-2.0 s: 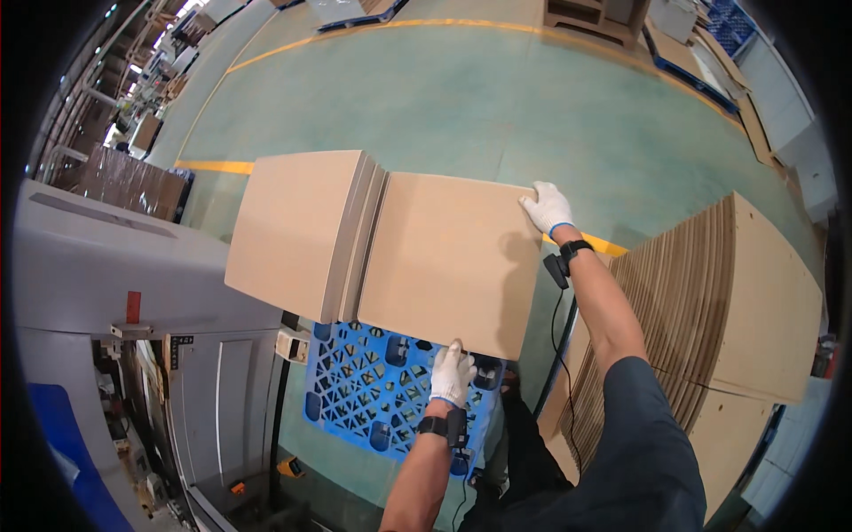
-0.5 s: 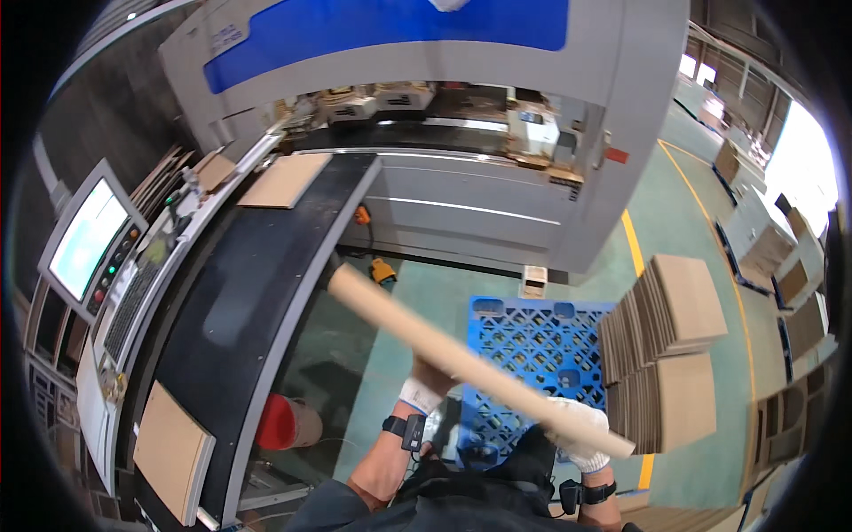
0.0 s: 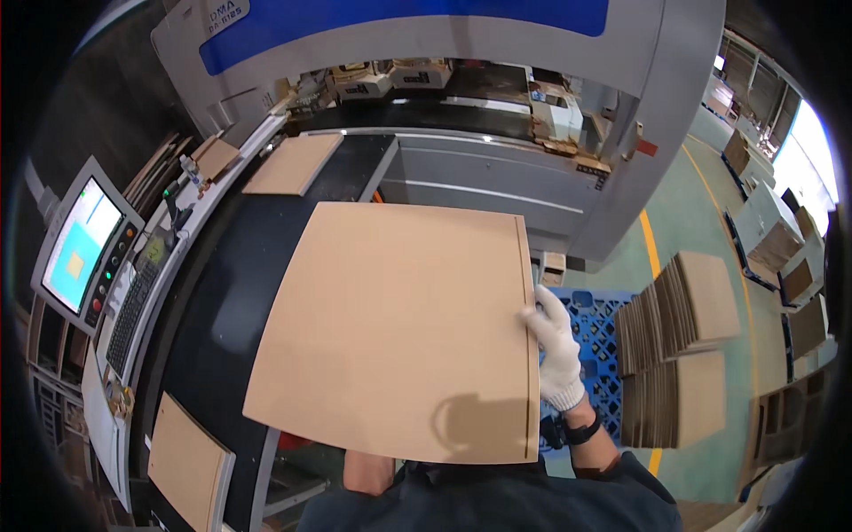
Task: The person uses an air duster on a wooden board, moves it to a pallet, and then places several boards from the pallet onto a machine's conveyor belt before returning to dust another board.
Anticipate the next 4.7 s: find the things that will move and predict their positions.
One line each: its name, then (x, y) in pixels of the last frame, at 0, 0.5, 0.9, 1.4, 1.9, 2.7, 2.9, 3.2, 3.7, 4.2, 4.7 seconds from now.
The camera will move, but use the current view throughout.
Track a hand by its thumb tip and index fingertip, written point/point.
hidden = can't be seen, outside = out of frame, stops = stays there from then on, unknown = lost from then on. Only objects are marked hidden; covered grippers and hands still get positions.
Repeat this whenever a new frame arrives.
plain brown wooden board: (406, 332) (393, 203) (440, 156) (424, 147) (388, 133) (340, 120) (338, 120) (325, 118) (317, 118) (325, 120) (328, 115)
brown wooden board with drilled holes: (293, 164) (293, 164) (293, 164) (292, 167) (284, 170) (257, 209) (260, 218) (264, 240) (265, 236) stops
left hand: (433, 368)/(443, 353) (372, 258)/(372, 246) (328, 209)/(313, 208) (348, 155)/(336, 145) (342, 169)/(332, 159) (325, 222)/(305, 216) (330, 244)/(301, 236) (323, 275)/(294, 266) (321, 276)/(294, 265) (318, 270)/(292, 262) (310, 266)/(287, 260)
right hand: (516, 345)/(523, 308) (493, 256)/(474, 249) (505, 205)/(499, 203) (479, 167)/(485, 177) (440, 147)/(446, 147) (385, 146)/(386, 140) (370, 159)/(364, 152) (346, 152)/(342, 145) (337, 145)/(335, 141) (341, 140)/(340, 134) (331, 162)/(326, 151)

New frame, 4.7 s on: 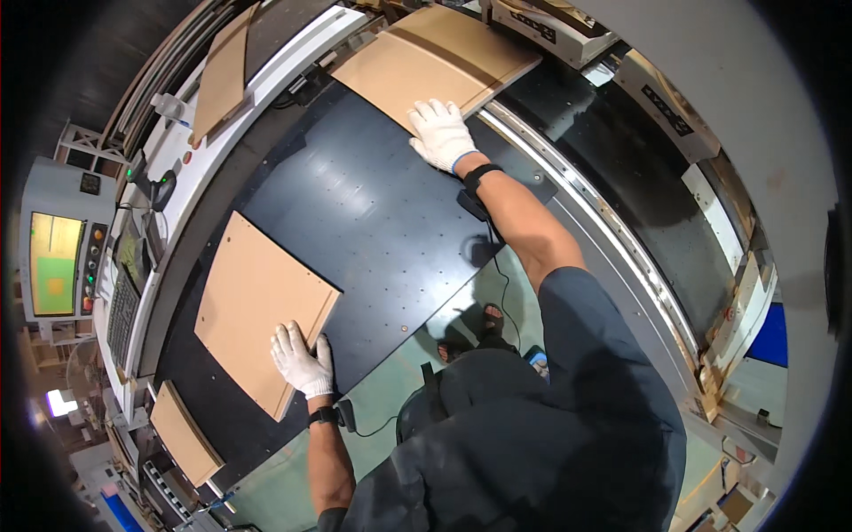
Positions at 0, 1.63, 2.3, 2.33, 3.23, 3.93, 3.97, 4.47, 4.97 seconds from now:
plain brown wooden board: (433, 66) (383, 95) (383, 95) (383, 95) hidden hidden hidden hidden hidden
brown wooden board with drilled holes: (264, 313) (254, 325) (282, 432) (282, 436) (206, 428) (188, 438) stops
left hand: (319, 340)/(289, 323) (296, 387)/(279, 403) (307, 477)/(305, 468) (302, 479)/(300, 470) (225, 457)/(230, 451) (207, 460)/(222, 462) (207, 460)/(222, 462) (213, 507)/(215, 504) (205, 507)/(206, 502)
right hand: (413, 143)/(414, 114) (308, 242)/(297, 216) (308, 353)/(313, 348) (307, 358)/(312, 352) (217, 392)/(220, 382) (192, 414)/(207, 404) (191, 414)/(207, 405) (195, 424)/(199, 418) (218, 512)/(210, 498)

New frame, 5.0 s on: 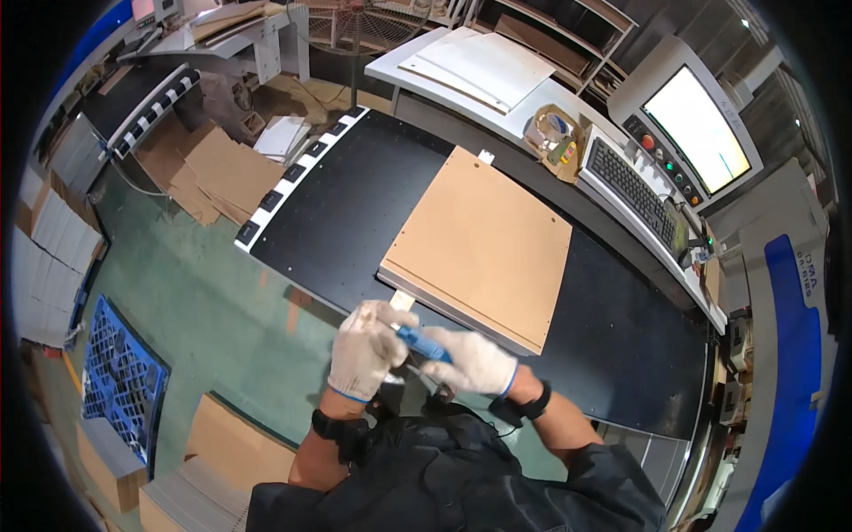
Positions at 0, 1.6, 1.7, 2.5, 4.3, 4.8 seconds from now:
blue air duster gun: (423, 344) (608, 280) (595, 317) (408, 307) hidden hidden
left hand: (373, 311)/(392, 314) (330, 431)/(326, 430) (324, 407)/(323, 409) (335, 465)/(333, 462) (198, 422)/(201, 429) (158, 383)/(165, 385)
right hand: (429, 368)/(426, 331) (627, 299)/(629, 292) (617, 336)/(620, 326) (409, 327)/(420, 308) (155, 313)/(162, 313) (105, 263)/(112, 263)

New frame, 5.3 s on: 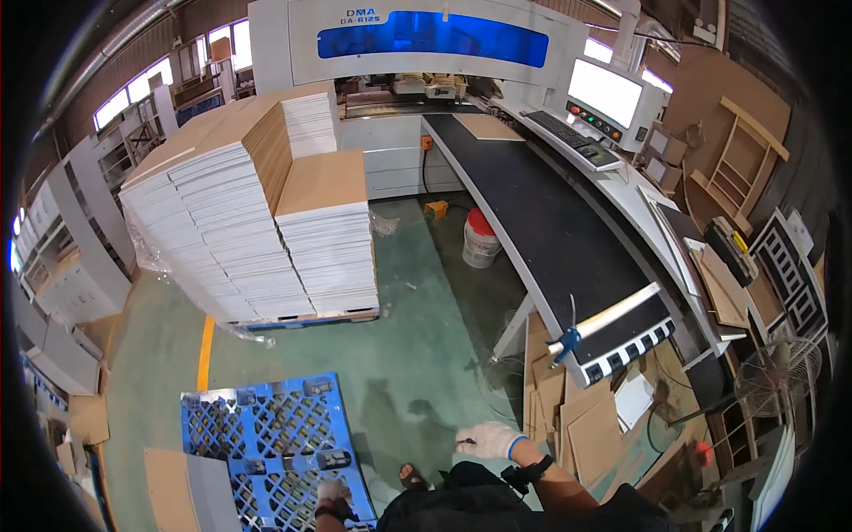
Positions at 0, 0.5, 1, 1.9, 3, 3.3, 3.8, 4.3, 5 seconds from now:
white-edged brown wooden board: (324, 181) (324, 181) (324, 181) (345, 175) (429, 137) (409, 142) (410, 126) (434, 111) (455, 118)
white-edged wooden board with drilled holes: (487, 128) (487, 128) (487, 128) (487, 128) (487, 128) (488, 124) (489, 130) (490, 148) (505, 164)
left hand: (348, 490)/(342, 492) (324, 340)/(327, 343) (297, 268)/(289, 271) (319, 236)/(311, 249) (399, 148)/(398, 150) (379, 148)/(379, 153) (385, 129)/(385, 133) (416, 120)/(418, 121) (437, 141)/(445, 134)
right hand: (458, 449)/(459, 444) (450, 349)/(452, 348) (442, 251)/(440, 259) (395, 204)/(393, 208) (477, 141)/(477, 146) (474, 142)/(482, 139) (473, 146)/(483, 140) (461, 167)/(479, 162) (475, 181)/(495, 179)

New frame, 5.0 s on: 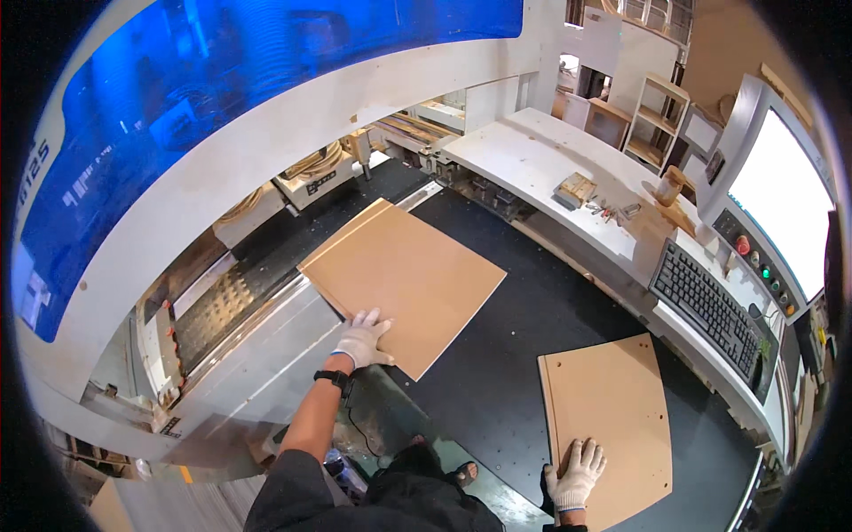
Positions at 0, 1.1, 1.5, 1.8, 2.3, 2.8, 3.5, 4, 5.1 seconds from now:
white-edged brown wooden board: (402, 282) (416, 214) (426, 229) (408, 227) (416, 221) (421, 217) (433, 220) (488, 242) (488, 242)
white-edged wooden board with drilled holes: (608, 428) (607, 411) (607, 405) (594, 411) (551, 389) (558, 381) (569, 393) (565, 428) (704, 521)
left hand: (390, 363)/(391, 320) (411, 283)/(417, 246) (411, 272)/(417, 238) (410, 275)/(412, 251) (408, 270)/(411, 245) (400, 275)/(403, 247) (401, 268)/(406, 246) (473, 349)/(483, 322) (644, 502)/(661, 475)
right hand: (549, 470)/(582, 444) (560, 459)/(593, 441) (568, 449)/(595, 429) (556, 448)/(585, 430) (517, 448)/(546, 423) (504, 450)/(533, 424) (507, 447)/(535, 424) (476, 492)/(466, 486) outside

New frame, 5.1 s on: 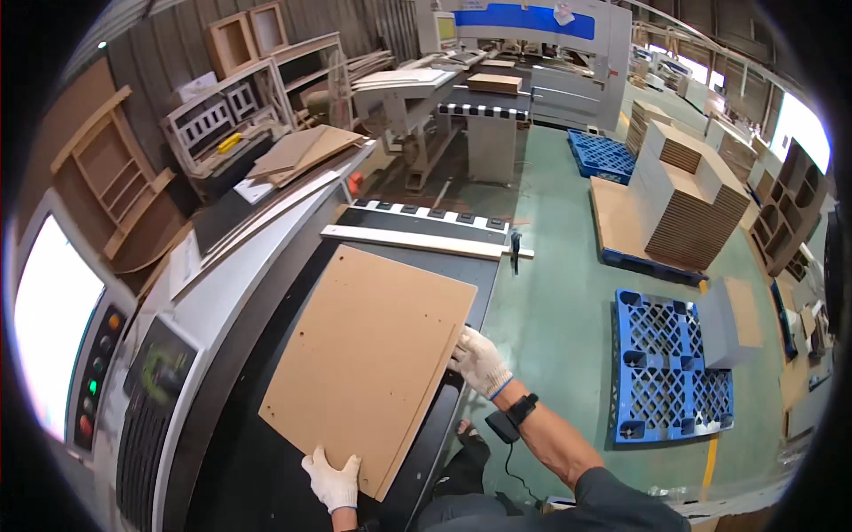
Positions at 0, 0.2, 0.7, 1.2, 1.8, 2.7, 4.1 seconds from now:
white-edged wooden board with drilled holes: (370, 362) (374, 322) (385, 288) stops
blue air duster gun: (515, 249) (515, 249) (515, 249) (518, 278) (512, 196) (331, 263) (366, 283)
left hand: (357, 461)/(320, 449) (368, 418)/(331, 407) (385, 377)/(350, 368) (387, 373)/(354, 364) (434, 363)/(397, 350) (440, 400)/(407, 406) (412, 415)/(383, 412)
right hand: (463, 330)/(447, 322) (457, 283)/(445, 283) (522, 276)/(525, 275) (522, 299)/(528, 290) (509, 195)/(502, 196) (340, 254)/(335, 249) (392, 270)/(387, 266)

